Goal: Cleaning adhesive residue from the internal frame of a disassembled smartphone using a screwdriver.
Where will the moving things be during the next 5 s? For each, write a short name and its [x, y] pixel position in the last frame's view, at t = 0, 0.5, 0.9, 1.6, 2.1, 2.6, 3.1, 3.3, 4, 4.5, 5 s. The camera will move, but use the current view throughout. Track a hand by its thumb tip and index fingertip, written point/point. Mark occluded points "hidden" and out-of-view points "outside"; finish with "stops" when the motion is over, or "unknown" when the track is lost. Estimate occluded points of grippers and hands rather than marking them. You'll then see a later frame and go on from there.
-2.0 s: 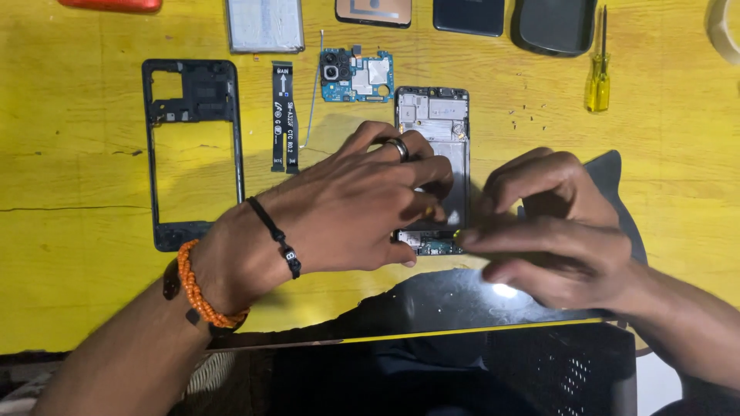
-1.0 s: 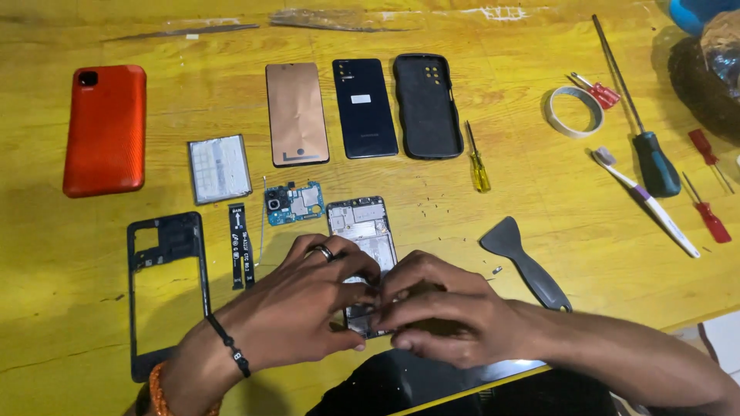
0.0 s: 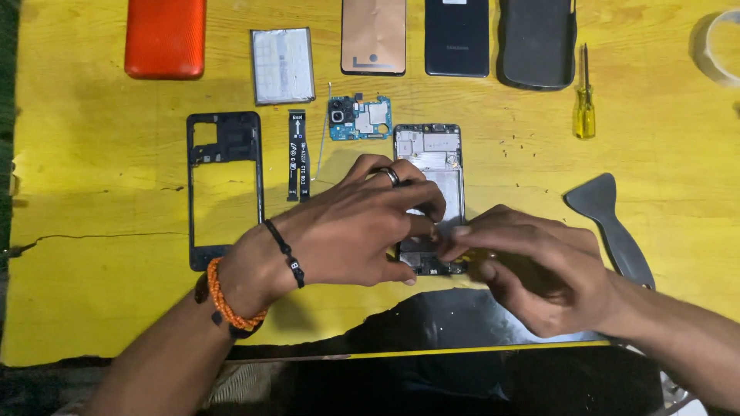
silver phone chassis: [432, 196] [431, 198] [435, 196] [441, 179] [436, 216] [433, 179] [441, 204] [441, 204] [436, 203] stops
yellow screwdriver with thick black shaft: [468, 254] [467, 249] [500, 233] [646, 140] outside outside [695, 68] [703, 67] [664, 119] stops
left hand: [416, 286]/[436, 253] [416, 288]/[425, 253] [443, 259]/[438, 237] [471, 218]/[475, 213] [522, 180]/[535, 154] [422, 137]/[439, 99] [429, 176]/[443, 126] [428, 175]/[442, 132] [426, 172]/[441, 129] [425, 172]/[437, 131] [424, 173]/[436, 133]
right hand: [471, 277]/[459, 251] [472, 265]/[475, 232] [500, 235]/[507, 200] [694, 97]/outside outside outside outside [700, 10]/outside [636, 100]/[664, 85] [530, 188]/[533, 168] [465, 287]/[449, 260]

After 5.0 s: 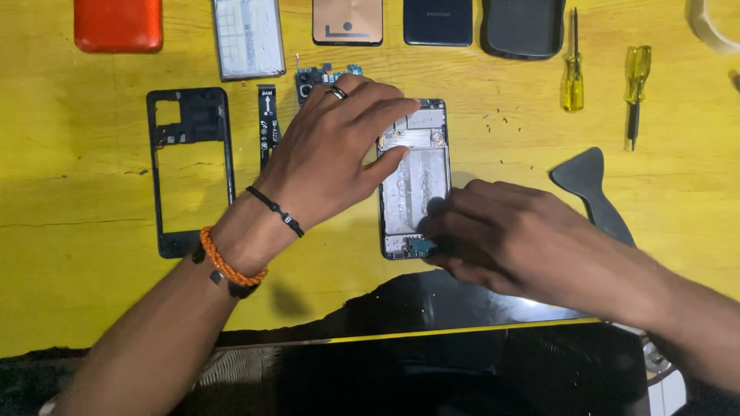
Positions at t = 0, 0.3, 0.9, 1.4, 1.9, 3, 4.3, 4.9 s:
silver phone chassis: [414, 179] [413, 181] [417, 184] [416, 185] [419, 186] [420, 180] [421, 169] [422, 162]
small blue charging board: [422, 246] [436, 246] [596, 66] [538, 80] [536, 88] [530, 90] [551, 88] [551, 88]
left hand: [403, 149]/[414, 106] [401, 152]/[414, 105] [404, 150]/[419, 105] [404, 152]/[420, 106] [403, 152]/[421, 105] [403, 150]/[419, 104] [410, 131]/[436, 107] [420, 129]/[433, 98]
right hand: [445, 267]/[428, 240] [443, 255]/[445, 245] [599, 85]/[611, 81] [548, 87]/[555, 73] [546, 100]/[551, 80] [548, 99]/[548, 80] [478, 165]/[455, 128] [499, 122]/[492, 89]

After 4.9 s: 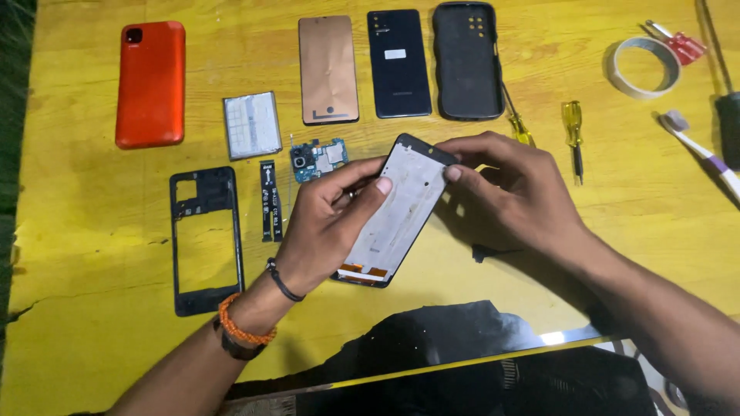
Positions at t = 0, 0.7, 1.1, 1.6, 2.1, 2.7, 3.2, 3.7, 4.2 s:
silver phone chassis: [395, 211] [427, 241] [412, 223] [410, 235] [411, 233] [409, 221] [409, 223] [404, 234] [406, 243]
left hand: [386, 186]/[396, 160] [420, 216]/[422, 174] [395, 195]/[395, 179] [390, 195]/[392, 154] [389, 194]/[391, 154] [384, 189]/[383, 143] [384, 188]/[383, 144] [380, 193]/[380, 154] [388, 216]/[385, 162]
right hand: [451, 174]/[443, 149] [456, 166]/[434, 157] [454, 172]/[435, 156] [447, 178]/[426, 163] [447, 178]/[425, 161] [444, 200]/[434, 208] [441, 205]/[427, 192] [431, 218]/[424, 154] [425, 220]/[417, 162]

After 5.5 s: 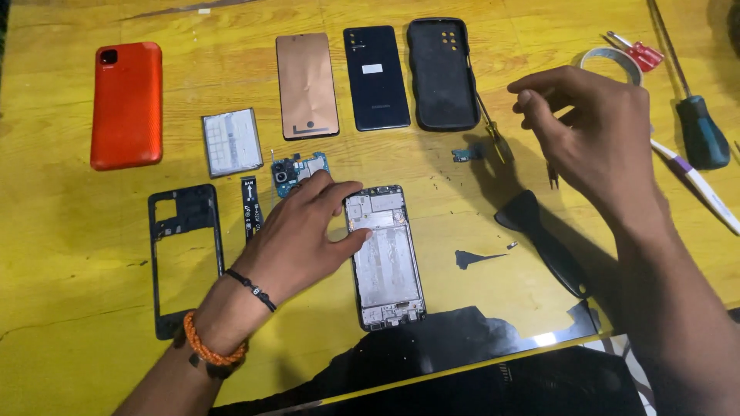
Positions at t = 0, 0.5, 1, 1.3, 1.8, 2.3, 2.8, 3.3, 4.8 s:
yellow screwdriver with thick black shaft: [552, 171] [552, 149] [552, 135] [550, 125] [541, 126] [540, 135] [544, 147] stops
left hand: [366, 232]/[360, 188] [366, 233]/[361, 188] [367, 232]/[358, 187] [367, 231]/[360, 186] [369, 232]/[357, 183] [368, 232]/[357, 189] [367, 233]/[355, 189] [365, 234]/[354, 192] [256, 206]/[264, 157]
right hand: [520, 95]/[512, 94] [500, 145]/[502, 126] [542, 114]/[560, 102] [547, 122]/[548, 110] [544, 121]/[551, 109] [538, 123]/[549, 113] [537, 109]/[557, 102] [534, 108]/[553, 98] [532, 107]/[548, 90]

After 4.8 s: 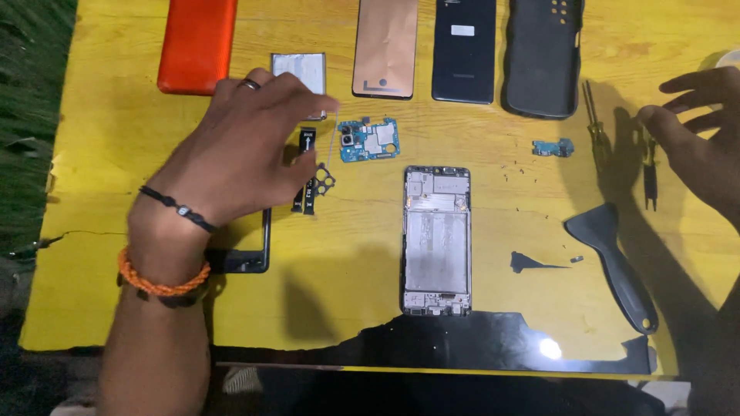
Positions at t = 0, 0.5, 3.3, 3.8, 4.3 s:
blue motherboard with camera: [369, 141] [369, 141] [382, 134] [384, 133] [419, 153]
small black camera bracket: [324, 179] [317, 183] [352, 195] stops
left hand: [318, 161]/[336, 110] [317, 204]/[325, 182] [366, 161]/[379, 92] [367, 159]/[380, 87] [402, 184]/[417, 106]
right hand: [643, 106]/[668, 90] [630, 116]/[656, 96] unknown

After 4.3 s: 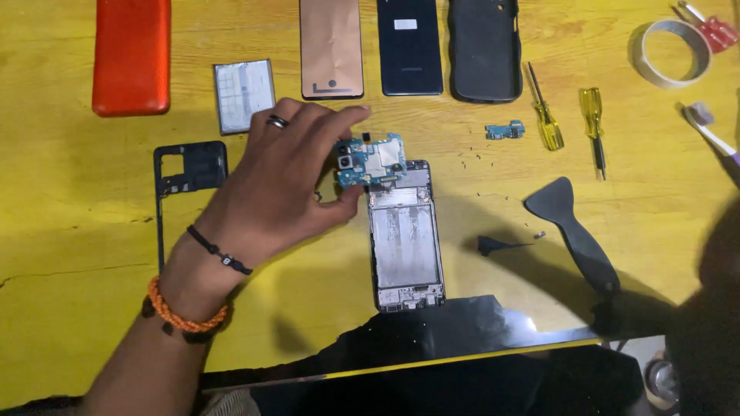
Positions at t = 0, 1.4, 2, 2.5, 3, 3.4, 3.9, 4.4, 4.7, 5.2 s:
yellow screwdriver with thin metal shaft: [545, 110] [545, 110] [545, 110] [545, 110] [545, 110] [545, 110] [571, 90] [491, 152] [465, 211] [458, 210]
blue motherboard with camera: [370, 161] [412, 169] [419, 169] [381, 142] [349, 140] stops
left hand: [358, 193]/[362, 114] [387, 184]/[400, 137] [397, 188]/[412, 147] [371, 175]/[369, 113] [339, 165]/[340, 106] [338, 169]/[343, 111] [392, 320]/[413, 162] [392, 321]/[416, 174] [390, 323]/[411, 173] [392, 328]/[409, 174]
right hand: [714, 136]/[698, 166] [438, 176]/[431, 165] [441, 176]/[440, 175] [492, 115]/[481, 115] [648, 13]/[631, 27] [587, 83]/[591, 92] [569, 101]/[583, 99] [521, 161]/[494, 150] [474, 222]/[477, 212] [460, 224]/[460, 212]

